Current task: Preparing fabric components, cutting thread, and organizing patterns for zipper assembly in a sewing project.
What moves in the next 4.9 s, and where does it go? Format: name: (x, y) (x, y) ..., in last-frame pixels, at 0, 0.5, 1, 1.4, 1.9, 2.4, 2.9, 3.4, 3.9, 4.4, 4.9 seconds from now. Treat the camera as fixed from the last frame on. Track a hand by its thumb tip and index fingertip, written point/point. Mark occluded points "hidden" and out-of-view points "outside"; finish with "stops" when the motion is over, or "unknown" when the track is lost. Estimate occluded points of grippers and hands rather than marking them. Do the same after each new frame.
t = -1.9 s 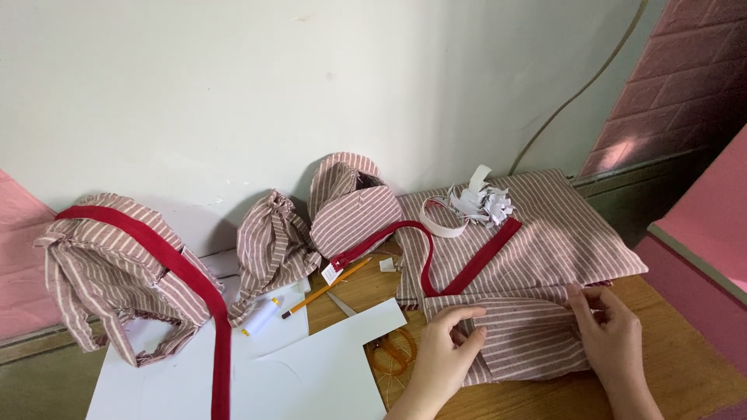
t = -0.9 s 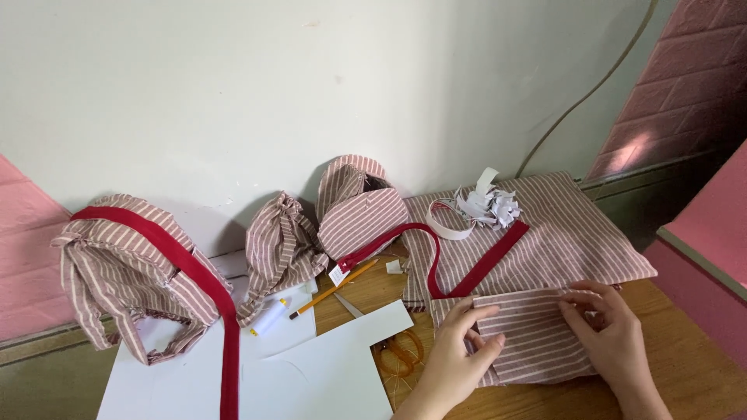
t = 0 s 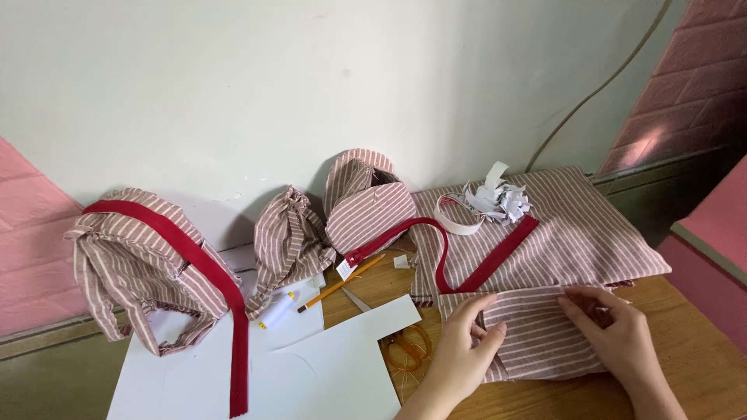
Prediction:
small folded striped fabric rectangle: (540, 334) (541, 335) (540, 334) (545, 335) (559, 332) (588, 373) (584, 397) (586, 401) (585, 404) (579, 353) (560, 337)
left hand: (505, 327)/(496, 295) (505, 328)/(498, 296) (504, 327)/(498, 296) (502, 328)/(497, 299) (518, 340)/(522, 319) (540, 381)/(548, 353) (546, 397)/(548, 388) (541, 408)/(542, 394) outside/(561, 388) (550, 379)/(533, 314) (503, 331)/(490, 289)
right hand: (562, 306)/(562, 295) (565, 308)/(569, 297) (568, 302)/(564, 297) (574, 298)/(568, 299) (611, 312)/(603, 315) (636, 348)/(628, 353) (620, 376)/(614, 369) (613, 386)/(616, 362) outside/(628, 371) (623, 334)/(613, 325) (579, 300)/(578, 294)

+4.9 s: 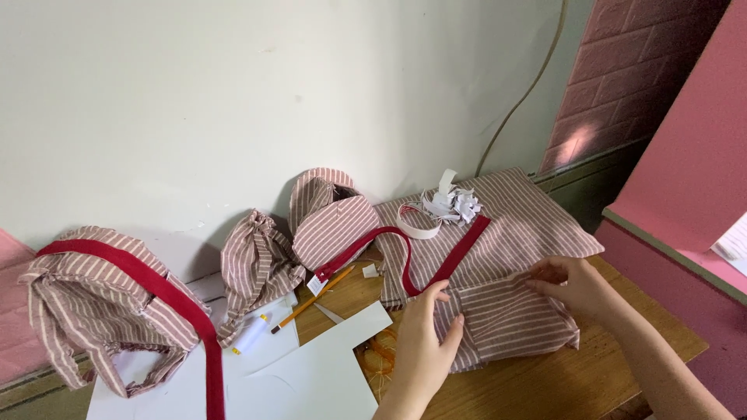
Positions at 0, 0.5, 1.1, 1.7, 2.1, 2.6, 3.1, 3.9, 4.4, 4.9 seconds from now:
small folded striped fabric rectangle: (514, 320) (518, 317) (514, 315) (514, 317) (491, 320) hidden hidden hidden hidden hidden
striped fabric panel with frayed edges: (449, 315) (449, 315) (559, 298) (557, 294) (503, 299) (477, 309) (483, 323) (517, 302) (540, 301) (537, 307)
left hand: (462, 319)/(446, 283) (477, 336)/(478, 311) (488, 346)/(483, 323) (483, 348)/(482, 321) (484, 347)/(484, 326) (455, 317)/(451, 283) (461, 333)/(456, 307) (466, 326)/(471, 312) (469, 325)/(474, 317) (469, 328)/(473, 321)
right hand: (528, 285)/(527, 280) (549, 299)/(547, 270) (539, 263)/(548, 282) (551, 303)/(562, 279) (517, 311)/(511, 286) (471, 342)/(466, 301) (500, 314)/(505, 303) (535, 326)/(518, 298) (547, 348)/(536, 308) (526, 317)/(524, 276)

